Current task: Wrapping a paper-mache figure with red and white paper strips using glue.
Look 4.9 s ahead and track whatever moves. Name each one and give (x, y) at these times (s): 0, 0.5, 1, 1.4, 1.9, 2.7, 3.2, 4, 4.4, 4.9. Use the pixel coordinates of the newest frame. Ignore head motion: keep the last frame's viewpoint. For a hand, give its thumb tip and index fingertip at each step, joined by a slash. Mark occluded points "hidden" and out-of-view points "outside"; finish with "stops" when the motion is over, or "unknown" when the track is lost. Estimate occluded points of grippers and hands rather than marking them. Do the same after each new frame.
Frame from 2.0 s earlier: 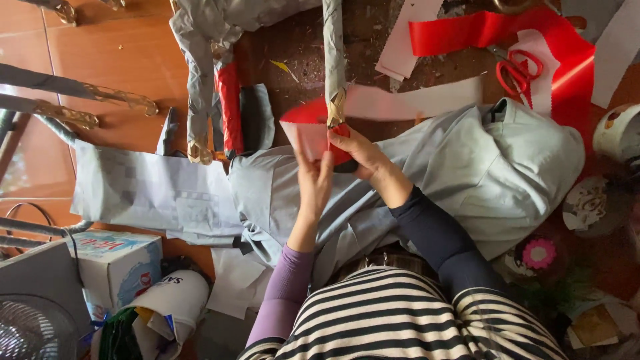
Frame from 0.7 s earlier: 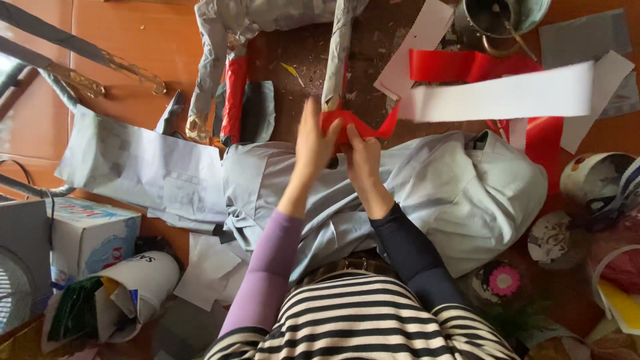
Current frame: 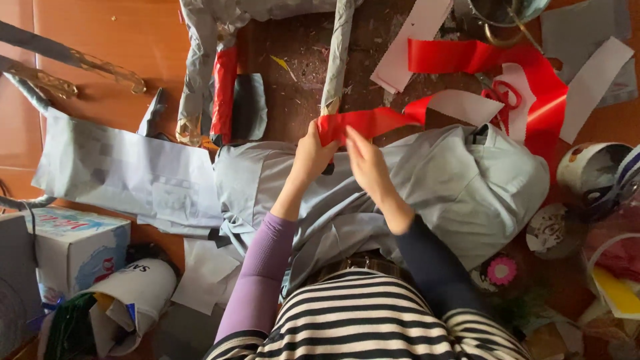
paper-mache horse figure: (272, 8) (281, 1) (271, 1) (284, 6) (282, 8) (264, 6) (273, 5) outside outside outside
red paper strip with white back: (400, 116) (346, 104) (384, 74) (388, 89) (385, 98) (323, 16) (360, 89) (302, 68) (379, 53) (346, 80)
left hand: (338, 141)/(324, 122) (311, 117)/(274, 91) (378, 103)/(392, 67) (345, 123)/(328, 102) (345, 131)/(327, 103) (342, 65)/(337, 37) (343, 111)/(328, 93) (316, 76)/(274, 35) (359, 58)/outside (335, 95)/(317, 78)
right hand: (348, 139)/(344, 137) (327, 115)/(325, 113) (365, 116)/(359, 103) (390, 109)/(385, 99) (333, 104)/(333, 117) (327, 113)/(343, 96) (348, 109)/(343, 106) (325, 83)/(320, 78) (340, 86)/(336, 94) (345, 99)/(339, 108)

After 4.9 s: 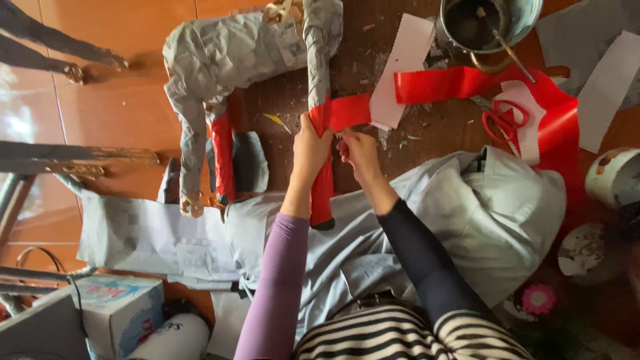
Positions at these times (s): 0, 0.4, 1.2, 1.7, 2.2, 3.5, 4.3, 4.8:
paper-mache horse figure: (250, 48) (250, 54) (256, 52) (255, 56) (254, 56) (253, 50) (251, 69) (301, 46)
red paper strip with white back: (340, 112) (295, 107) (312, 92) (309, 101) (310, 100) (327, 99) (408, 70) (408, 70)
thin glue brush: (512, 54) (512, 54) (487, 51) (339, 118) (386, 60) (448, 37) stops
left hand: (331, 128)/(313, 114) (336, 144)/(301, 103) (311, 100)/(294, 74) (303, 106)/(302, 79) (311, 119)/(305, 80) (334, 108)/(320, 101) (185, 231)/(196, 213) (271, 183)/(276, 167)
right hand: (344, 128)/(339, 137) (322, 98)/(314, 105) (517, 79)/(509, 70) (373, 136)/(368, 124) (413, 96)/(404, 93) (342, 101)/(343, 92) (339, 152)/(321, 151) (447, 162)/(440, 150)

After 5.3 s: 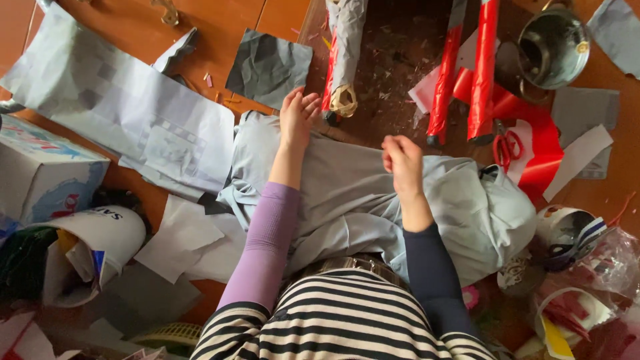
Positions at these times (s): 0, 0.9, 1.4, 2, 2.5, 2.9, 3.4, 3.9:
small white paper sheet: (180, 237) (180, 237) (159, 236) (159, 172) (364, 161) (373, 159) (404, 175) (315, 188)
black paper sheet: (269, 68) (269, 68) (269, 68) (269, 68) (269, 68) (260, 72) (276, 145) (269, 182)
left hand: (299, 93)/(303, 87) (151, 227)/(142, 223) (190, 224)/(177, 222) (189, 194)/(188, 191) (313, 131)/(313, 127) (308, 97)/(295, 82) (240, 156)/(229, 132) (244, 190)/(247, 172)
right hand: (390, 138)/(387, 145) (350, 132)/(354, 138) (355, 133)/(359, 136) (354, 120)/(346, 134) (379, 170)/(375, 158) (387, 166)/(383, 157) (401, 172)/(396, 165) (320, 184)/(317, 173)

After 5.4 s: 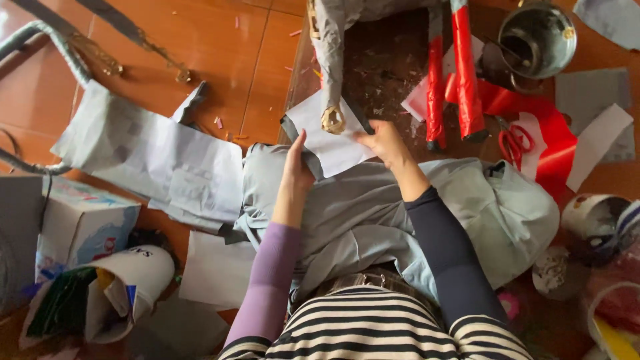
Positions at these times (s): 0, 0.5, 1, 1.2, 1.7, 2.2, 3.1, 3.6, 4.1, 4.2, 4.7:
paper-mache horse figure: (365, 10) (365, 10) outside (369, 4) (345, 30) (347, 23) (335, 33) (338, 30) (334, 30) (334, 29) (340, 35)
small white paper sheet: (330, 135) (315, 102) (317, 100) (320, 100) (353, 96) (370, 117) (363, 100) hidden hidden hidden (352, 94)
black paper sheet: (312, 155) (317, 134) (328, 115) (330, 114) (350, 126) (359, 133) (353, 123) (351, 126) (344, 122) stops
left hand: (306, 133)/(323, 136) (305, 118)/(335, 118) (331, 116)/(332, 109) (337, 110)/(339, 104) (354, 102)/(349, 91) (361, 112)/(355, 97) (349, 101)/(351, 92) (349, 104)/(348, 85) (351, 111)/(353, 83) (357, 110)/(355, 92) (352, 111)/(350, 94)
right hand: (353, 136)/(351, 130) (352, 131)/(351, 123) (340, 102)/(351, 101) (342, 102)/(349, 102) (343, 101)/(352, 112) (395, 115)/(388, 111) (357, 102)/(358, 93) (332, 86)/(358, 52) (323, 66)/(352, 29) (331, 61)/(358, 30) (349, 118)/(355, 95)

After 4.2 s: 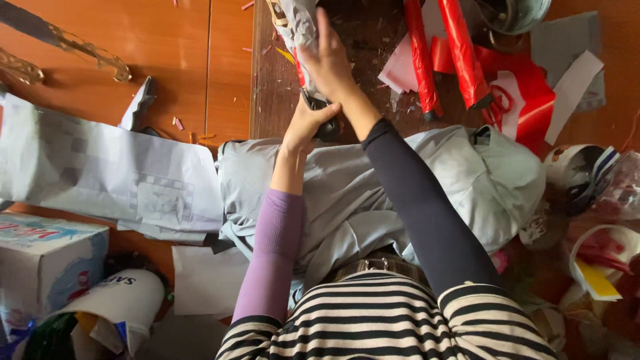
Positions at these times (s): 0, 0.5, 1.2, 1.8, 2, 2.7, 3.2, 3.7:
paper-mache horse figure: (298, 18) (308, 26) (315, 13) outside outside outside outside outside
long red paper strip with white back: (528, 78) (528, 78) (528, 78) (528, 78) (536, 104) (543, 102) (523, 100) (515, 100)
black paper sheet: (323, 116) (320, 118) (321, 117) (295, 128) (289, 127) (293, 130) stops
left hand: (337, 106)/(330, 84) (330, 106)/(325, 87) (328, 101)/(327, 93) (299, 115)/(302, 116) (295, 114)/(298, 115) (301, 119)/(301, 114) (304, 121)/(302, 111) (304, 122)/(304, 116)
right hand: (299, 54)/(323, 15) (330, 115)/(330, 88) (354, 117)/(336, 90) (427, 66)/(432, 43) (430, 69)/(432, 68) (464, 20)/(462, 17) (477, 31)/(496, 16) (490, 16)/outside

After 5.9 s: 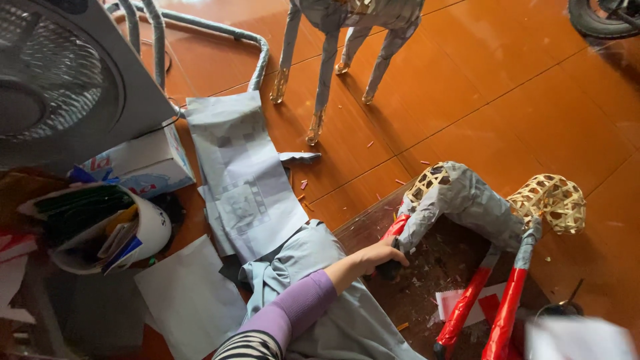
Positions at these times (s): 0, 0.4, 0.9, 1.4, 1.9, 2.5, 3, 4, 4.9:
paper-mache horse figure: (478, 205) (483, 204) (481, 208) (482, 215) (482, 215) (482, 215) (482, 215) (493, 225) (500, 217)
long red paper strip with white back: hidden (479, 318) (476, 321) (472, 317) (463, 304) (476, 304) (489, 315) stops
black paper sheet: (390, 264) (396, 263) (389, 266) hidden hidden (395, 273) (395, 273) (405, 278) hidden
left hand: (408, 261)/(407, 250) (418, 251)/(417, 252) (403, 229)/(414, 241) (386, 216)/(387, 229) (391, 239)/(391, 241) (399, 238)/(403, 243) (407, 242)/(406, 238) (426, 279)/(428, 254) (417, 260)/(422, 251)

